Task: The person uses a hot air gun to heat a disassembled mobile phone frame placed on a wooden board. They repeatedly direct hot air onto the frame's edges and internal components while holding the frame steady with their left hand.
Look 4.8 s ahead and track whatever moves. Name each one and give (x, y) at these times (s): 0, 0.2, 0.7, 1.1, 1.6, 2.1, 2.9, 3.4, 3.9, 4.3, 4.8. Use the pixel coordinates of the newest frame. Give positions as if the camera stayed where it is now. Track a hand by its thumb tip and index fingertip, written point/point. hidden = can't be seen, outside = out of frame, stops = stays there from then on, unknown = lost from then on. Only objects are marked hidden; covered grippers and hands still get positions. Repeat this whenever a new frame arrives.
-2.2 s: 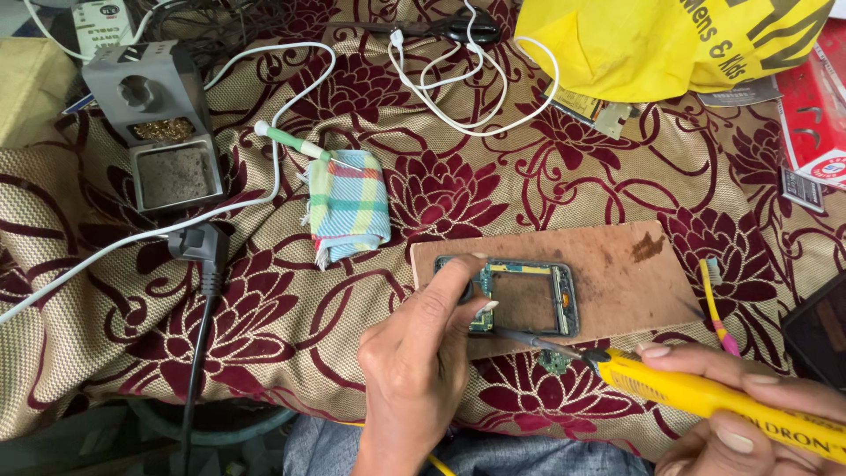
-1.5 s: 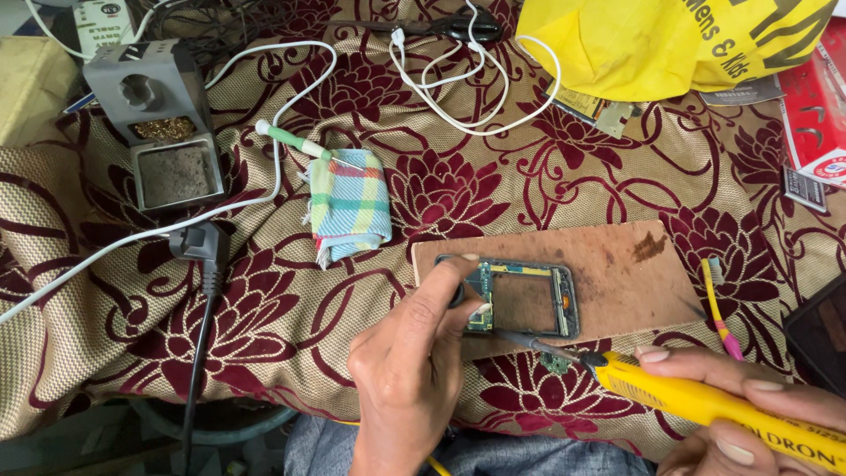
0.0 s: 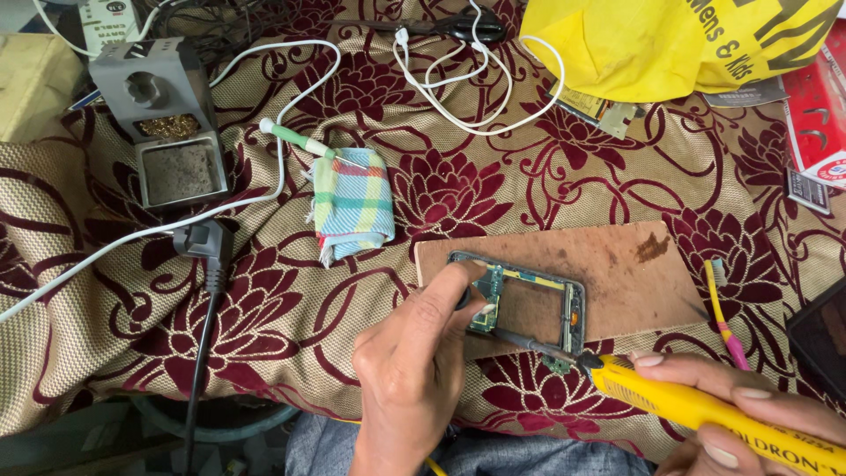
yellow soldering iron: (681, 403) (681, 402) (688, 409) (698, 403) (691, 399) (686, 394) (653, 368) (613, 407) (674, 335) (683, 268) (635, 243)
left hand: (464, 303)/(462, 267) (451, 311)/(460, 267) (461, 298)/(453, 264) (471, 294)/(458, 261) (473, 300)/(465, 265) (477, 306)/(474, 267) (474, 305)/(470, 266) (471, 302)/(468, 264) (460, 299)/(450, 252) (450, 299)/(444, 250) (444, 316)/(453, 271)
right hand: (708, 411)/(689, 378) (705, 411)/(678, 373) (725, 418)/(693, 375) (751, 410)/(697, 367) (722, 406)/(679, 363) (729, 389)/(678, 358) (659, 357)/(689, 329) (606, 425)/(635, 397) (694, 342)/(699, 309) (724, 263)/(759, 245) (665, 224)/(671, 222)

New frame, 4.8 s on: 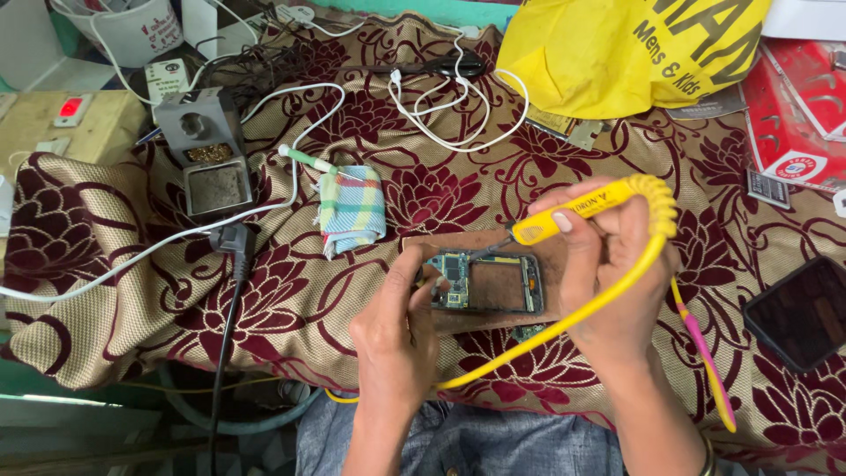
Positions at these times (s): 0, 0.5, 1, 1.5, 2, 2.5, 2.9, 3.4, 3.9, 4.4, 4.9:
yellow soldering iron: (553, 222) (549, 246) (544, 233) (498, 207) (501, 211) (492, 213) (510, 219) (618, 235) (616, 246) (599, 238) (594, 239)
phone frame with circuit board: (484, 282) (482, 289) (477, 276) (477, 289) (475, 274) (487, 289) (487, 299) (478, 295) (473, 284) (474, 272) (472, 271)
left hand: (421, 286)/(422, 248) (416, 303)/(418, 272) (406, 299)/(402, 268) (414, 293)/(415, 262) (402, 242)/(395, 205) (420, 269)/(421, 235) (419, 278)/(421, 247) (426, 283)/(438, 246) (429, 275)/(436, 248) (446, 288)/(458, 249) (428, 250)/(439, 255)
right hand: (572, 206)/(577, 205) (568, 238)/(556, 234) (566, 225)/(567, 218) (496, 198)/(503, 185) (495, 212)/(500, 203) (486, 211)/(496, 195) (511, 211)/(514, 198) (646, 229)/(638, 216) (642, 246)/(645, 227) (619, 238)/(622, 219) (617, 243)/(623, 219)

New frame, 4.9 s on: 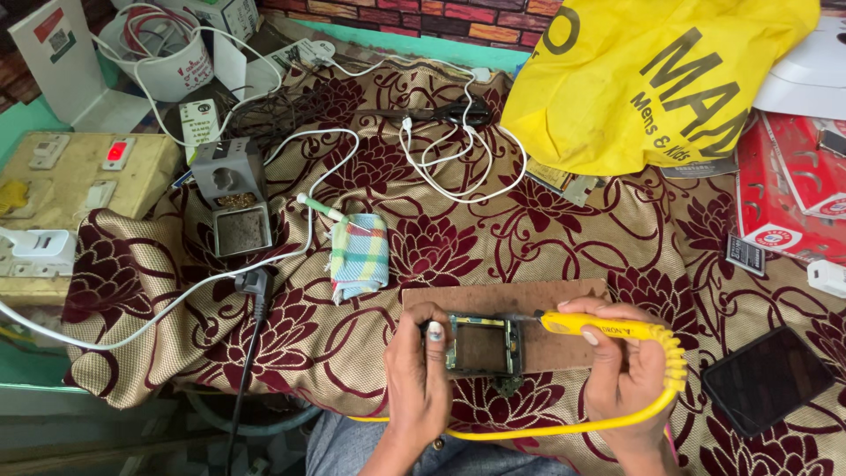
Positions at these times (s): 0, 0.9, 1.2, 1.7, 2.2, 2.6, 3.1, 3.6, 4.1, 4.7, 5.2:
yellow soldering iron: (575, 323) (565, 340) (566, 374) (528, 415) (578, 411) (575, 412) (570, 401) (556, 383) (555, 403) (562, 438) (560, 439)
left hand: (434, 325)/(444, 325) (423, 341)/(425, 378) (423, 356)/(423, 394) (410, 382)/(410, 416) (413, 391)/(414, 424) (411, 392)/(413, 425) (403, 388)/(411, 425) (406, 373)/(401, 413) (400, 353)/(403, 389) (407, 339)/(417, 369) (417, 342)/(413, 374)
right hand: (595, 327)/(600, 312) (574, 350)/(581, 332) (576, 386)/(578, 364) (530, 447)/(545, 402) (600, 457)/(604, 419) (597, 452)/(601, 421) (582, 428)/(593, 403) (567, 403)/(577, 376) (559, 435)/(571, 396) (590, 471)/(586, 435) outside/(591, 440)

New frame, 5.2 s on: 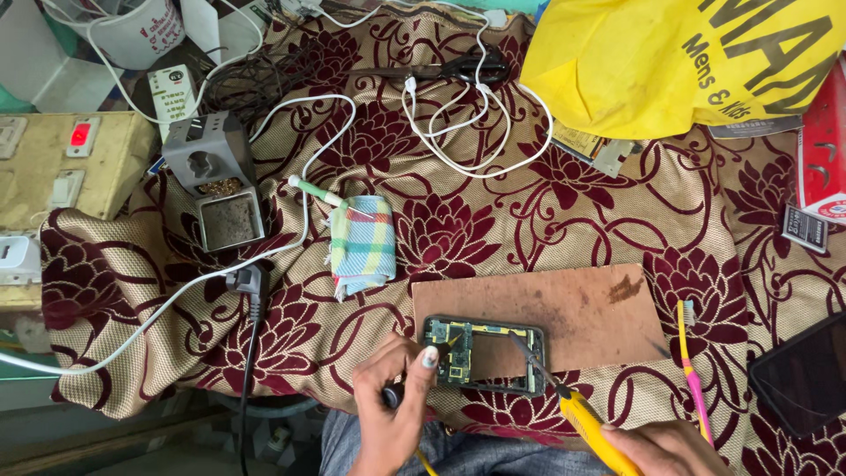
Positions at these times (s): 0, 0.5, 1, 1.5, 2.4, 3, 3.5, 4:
yellow soldering iron: (586, 423) (602, 413) (591, 417) (581, 421) (577, 418) (579, 417) (587, 397) (583, 390)
black and yellow screwdriver: (412, 377) (428, 379) (404, 403) (401, 409) (410, 401) (413, 395) (434, 358) (425, 356)
left hand: (429, 350)/(426, 383) (413, 352)/(426, 354) (411, 362)/(415, 371) (415, 359)/(410, 373) (423, 348)/(419, 362) (427, 340)/(423, 362) (446, 314)/(434, 340) (436, 309)/(428, 340)
right hand: (623, 465)/(620, 426) (634, 465)/(637, 417) (621, 469)/(620, 416) outside/(606, 420) (605, 475)/(606, 420) (609, 475)/(609, 422) (606, 415)/(616, 386) (599, 400)/(610, 372)

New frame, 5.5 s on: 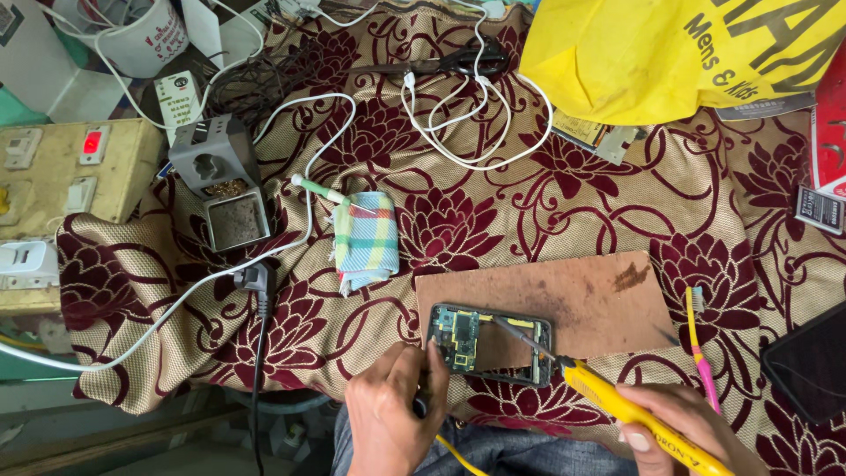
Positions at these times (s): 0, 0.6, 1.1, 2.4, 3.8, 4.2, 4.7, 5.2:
yellow soldering iron: (601, 393) (585, 393) (587, 386) (563, 398) (565, 392) (570, 394) (593, 391) (652, 391)
black and yellow screwdriver: (422, 397) (434, 397) (418, 399) (429, 401) (440, 402) (435, 399) (416, 386) (415, 380)
left hand: (434, 349)/(422, 374) (449, 358)/(437, 375) (436, 355)/(422, 379) (445, 353)/(432, 377) (456, 362)/(442, 374) (455, 371)/(441, 361) (438, 372)/(429, 350) (442, 371)/(432, 357)
right hand: (633, 425)/(631, 388) (596, 416)/(603, 384) (603, 417)/(611, 383) (561, 413)/(576, 383) (552, 397)/(577, 372) (558, 401)/(580, 372) (594, 396)/(608, 369) (675, 403)/(679, 380)

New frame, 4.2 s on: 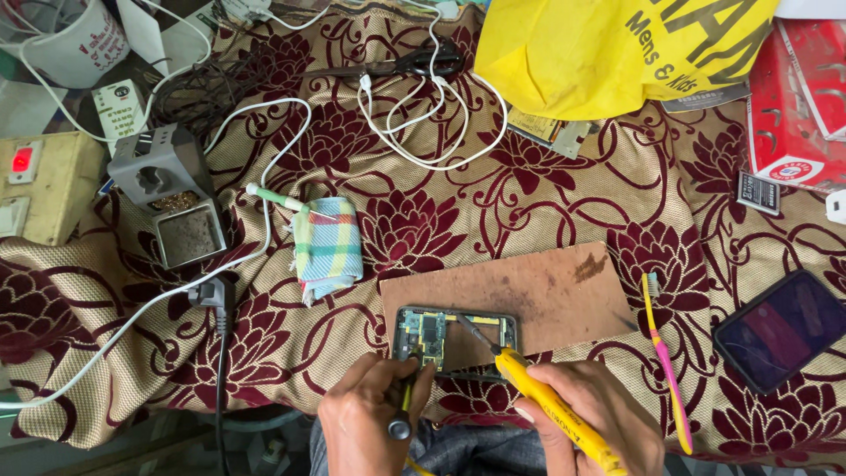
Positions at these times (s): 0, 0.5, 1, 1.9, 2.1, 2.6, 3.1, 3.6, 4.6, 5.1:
yellow soldering iron: (531, 385) (554, 380) (610, 375) (615, 378) (602, 390) (590, 396) (561, 385) (556, 317) (520, 287) (608, 306)
black and yellow screwdriver: (403, 402) (383, 391) (382, 385) (378, 376) (378, 370) (395, 372) (389, 360) (394, 366) (396, 372) (411, 356)
left hand: (423, 372)/(408, 363) (405, 375)/(394, 354) (409, 373)/(398, 360) (402, 364)/(391, 356) (402, 359)/(389, 354) (410, 359)/(395, 353) (407, 355)/(401, 347) (410, 361)/(401, 352) (400, 373)/(404, 357) (397, 372)/(402, 349)
right hand: (521, 393)/(541, 363) (555, 385)/(567, 358) (631, 385)/(634, 363) (640, 393)/(645, 374) (620, 418)/(615, 384) (599, 433)/(598, 393) (563, 396)/(575, 370) (557, 318)/(561, 300) (510, 277)/(529, 276) (630, 291)/(627, 293)

